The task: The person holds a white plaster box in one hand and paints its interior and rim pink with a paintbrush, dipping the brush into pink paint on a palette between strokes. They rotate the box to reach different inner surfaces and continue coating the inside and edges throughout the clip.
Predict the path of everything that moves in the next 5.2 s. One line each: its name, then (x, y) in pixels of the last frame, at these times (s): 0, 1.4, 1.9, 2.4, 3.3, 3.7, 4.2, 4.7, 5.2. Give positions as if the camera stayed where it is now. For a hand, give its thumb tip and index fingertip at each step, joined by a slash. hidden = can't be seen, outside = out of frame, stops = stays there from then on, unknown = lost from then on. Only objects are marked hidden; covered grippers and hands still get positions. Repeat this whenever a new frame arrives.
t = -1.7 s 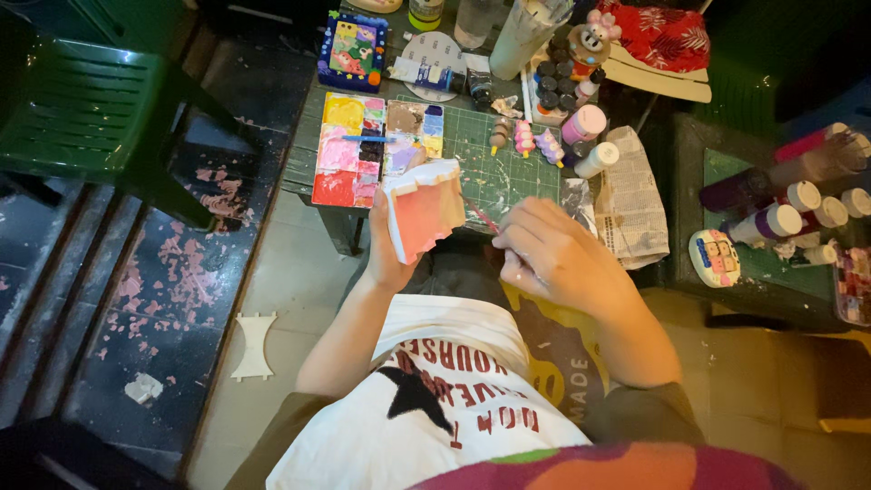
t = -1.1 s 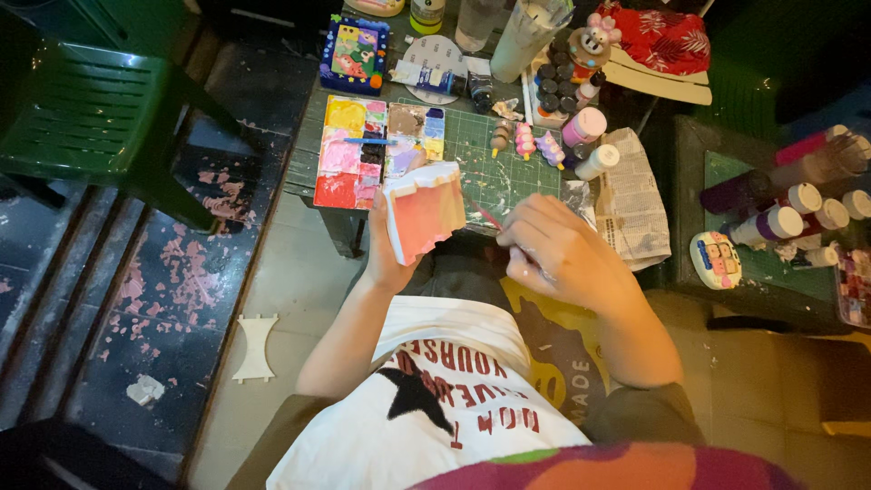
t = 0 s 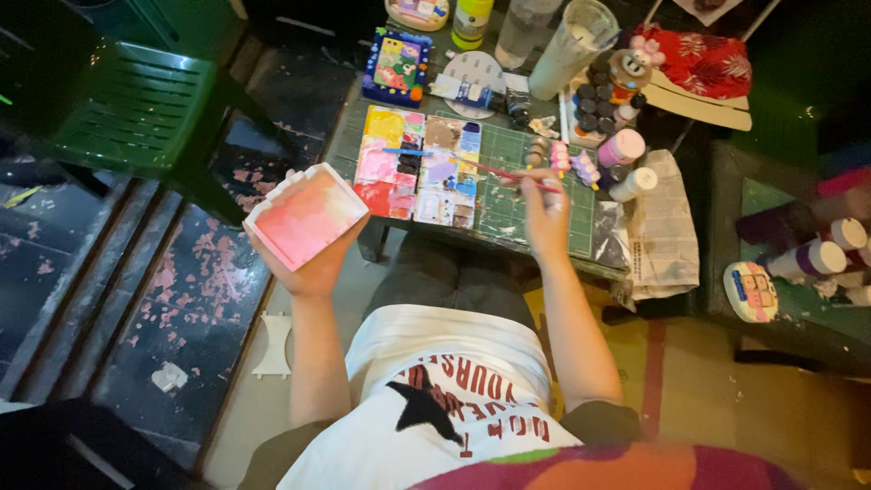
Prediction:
white plaster box with pink interior: (306, 216) (386, 224) (429, 230) (430, 232) (423, 229) stops
red-handled paintbrush: (506, 174) (512, 242) (512, 264) (507, 271) (523, 263) (522, 260) (513, 266) (501, 270) (494, 262)
left hand: (357, 228)/(291, 186) (393, 229)/(377, 184) (386, 209)/(434, 179) (386, 210)/(434, 182) (384, 210)/(427, 183) (368, 198)/(436, 179) (459, 257)/(417, 188) (446, 249)/(409, 190) (413, 239)/(424, 190)
right hand: (524, 179)/(518, 179) (526, 250)/(526, 250) (523, 276)/(521, 273) (523, 282)/(520, 278) (537, 276)/(535, 273) (537, 270)/(532, 269) (527, 278)/(527, 277) (516, 285)/(518, 287) (513, 277)/(511, 278)

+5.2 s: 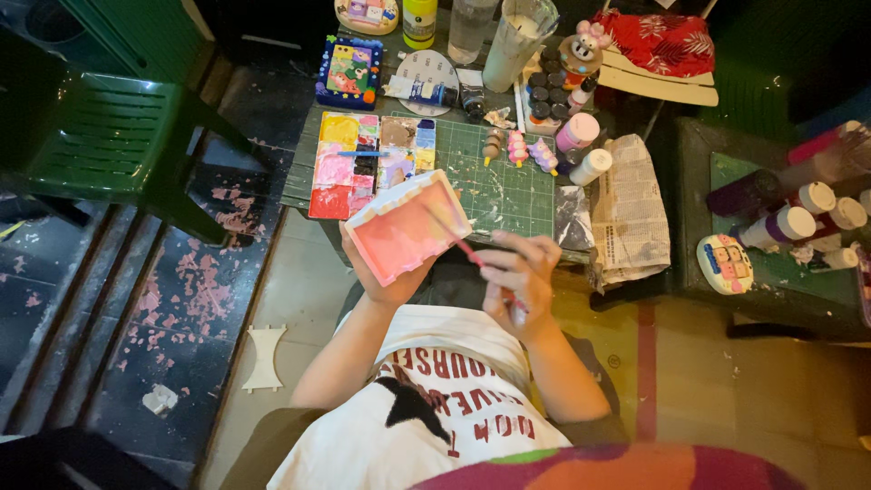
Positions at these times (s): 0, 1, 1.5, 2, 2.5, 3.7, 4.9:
white plaster box with pink interior: (407, 227) (404, 223) (402, 221) (397, 222) (402, 223) (399, 223) (290, 256)
red-handled paintbrush: (474, 257) (480, 253) (494, 244) (502, 240) (482, 261) (483, 257) (423, 183)
left hand: (392, 241)/(402, 193) (427, 242)/(380, 193) (447, 241)/(371, 206) (426, 249)/(369, 196) (355, 231)/(383, 189) (433, 240)/(382, 198) (245, 280)/(265, 235)
right hand: (494, 271)/(491, 271) (496, 264)/(497, 267) (515, 257)/(510, 257) (527, 256)/(523, 250) (500, 281)/(496, 277) (497, 274)/(493, 270) (426, 187)/(427, 185)

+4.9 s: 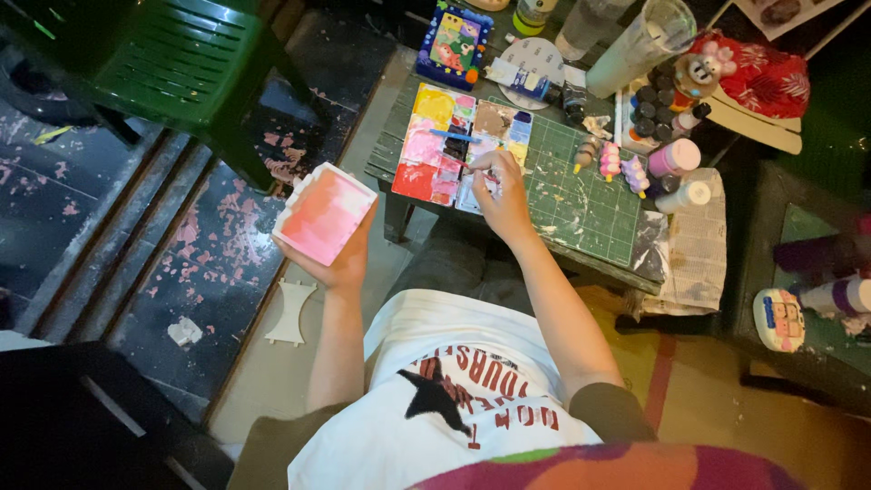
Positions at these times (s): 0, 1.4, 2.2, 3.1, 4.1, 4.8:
white plaster box with pink interior: (325, 215) (465, 225) (459, 226) (455, 222) (460, 223) (468, 227)
red-handled paintbrush: (474, 169) (549, 295) (549, 301) (549, 304) (558, 293) (546, 294)
left hand: (279, 231)/(305, 189) (478, 252)/(422, 179) (419, 222)/(458, 179) (441, 260)/(410, 187) (392, 223)/(460, 175) (410, 235)/(467, 178)
right hand: (476, 174)/(477, 172) (564, 317)/(564, 315) (565, 319)/(565, 321) (563, 319)/(560, 321) (571, 311)/(569, 307) (563, 306)/(557, 304)

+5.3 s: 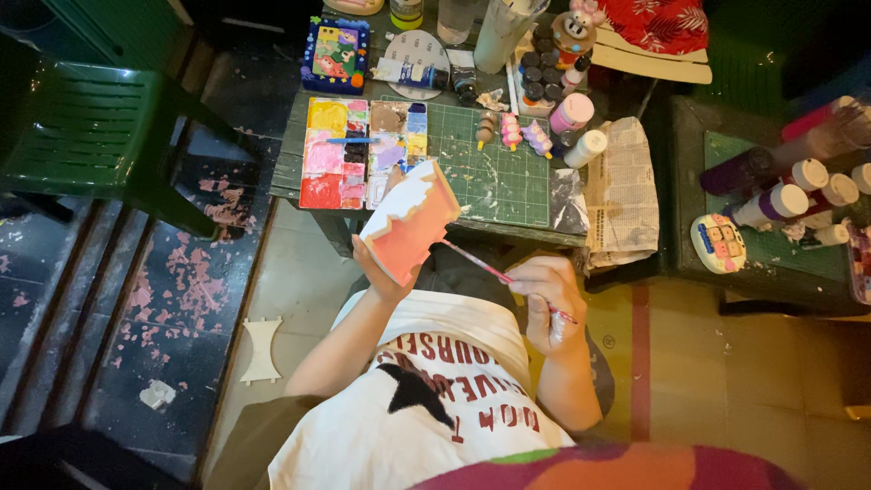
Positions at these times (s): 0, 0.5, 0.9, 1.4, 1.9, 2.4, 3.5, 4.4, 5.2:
red-handled paintbrush: (504, 279) (495, 290) (488, 290) (477, 291) (481, 292) (477, 298) (503, 256) (499, 248) (503, 263)
left hand: (427, 250)/(356, 216) (367, 231)/(392, 189) (353, 235)/(383, 196) (330, 236)/(388, 185) (398, 239)/(367, 201) (335, 235)/(378, 183) (335, 237)/(389, 171) (355, 253)/(397, 178) (403, 208)/(422, 187)
right hand: (531, 287)/(518, 285) (512, 304)/(507, 297) (516, 309)/(506, 302) (505, 307)/(498, 301) (508, 310)/(501, 300) (512, 320)/(501, 308) (526, 271)/(517, 267) (515, 269)/(506, 257) (521, 271)/(516, 267)

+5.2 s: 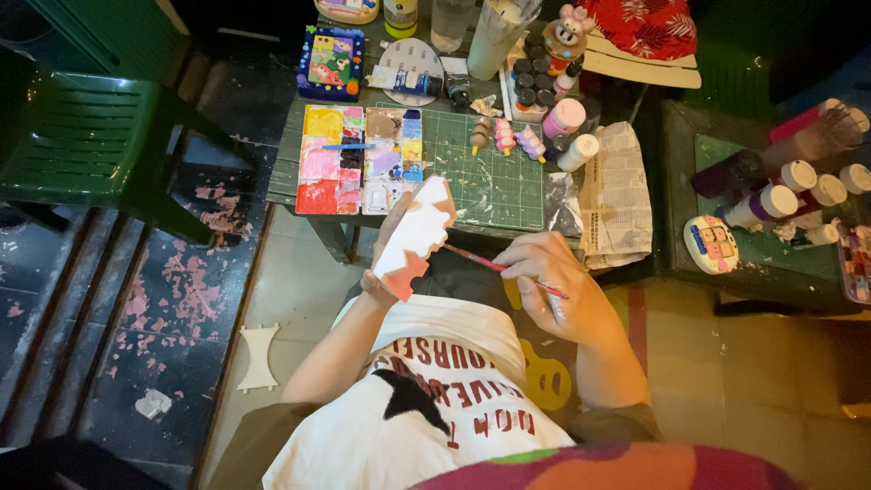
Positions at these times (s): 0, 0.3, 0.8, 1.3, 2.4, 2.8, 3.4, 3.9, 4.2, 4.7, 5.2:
white plaster box with pink interior: (414, 238) (414, 238) (413, 239) (401, 227) (414, 223) (411, 221) (411, 223) (409, 225) (412, 226) (414, 225) (417, 221)
red-handled paintbrush: (498, 268) (499, 266) (502, 276) (512, 251) (501, 233) (494, 244) (495, 253) (503, 258) (511, 253) (519, 240) (520, 226)
left hand: (399, 214)/(418, 194) (404, 209)/(423, 196) (402, 195)/(431, 201) (335, 245)/(390, 188) (360, 201)/(423, 188) (354, 198)/(419, 183) (449, 257)/(423, 194) (371, 214)/(414, 193) (447, 261)/(412, 199) (440, 258)/(423, 193) (462, 252)/(439, 200)
right hand: (516, 276)/(511, 272) (519, 274)/(512, 271) (520, 282)/(515, 280) (530, 259)/(524, 256) (505, 247)/(496, 236) (506, 249)/(500, 241) (510, 255)/(505, 252) (526, 258)/(521, 261) (530, 253)/(524, 252) (534, 244)/(526, 242) (530, 241)/(523, 236)

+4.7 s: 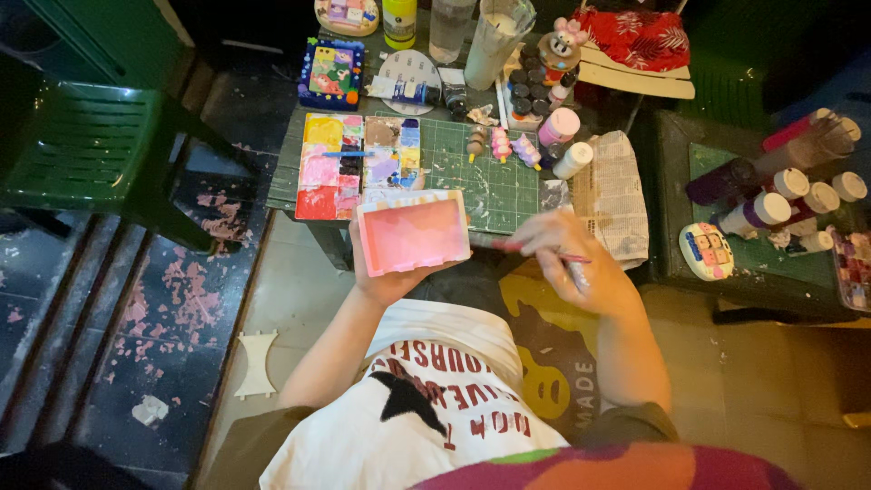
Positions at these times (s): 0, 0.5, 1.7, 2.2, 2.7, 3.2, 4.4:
red-handled paintbrush: (517, 248) (518, 234) (503, 246) (509, 236) (510, 254) (496, 246) (487, 246)
left hand: (439, 266)/(423, 201) (461, 259)/(438, 208) (361, 212)/(416, 185) (365, 207)/(419, 184) (357, 208)/(417, 181) (368, 211)/(421, 189) (458, 255)/(431, 201)
right hand: (532, 251)/(524, 250) (529, 248)/(521, 244) (515, 260)/(514, 250) (523, 253)/(519, 243) (522, 264)/(523, 259) (509, 270)/(501, 254) (499, 274)/(487, 253)

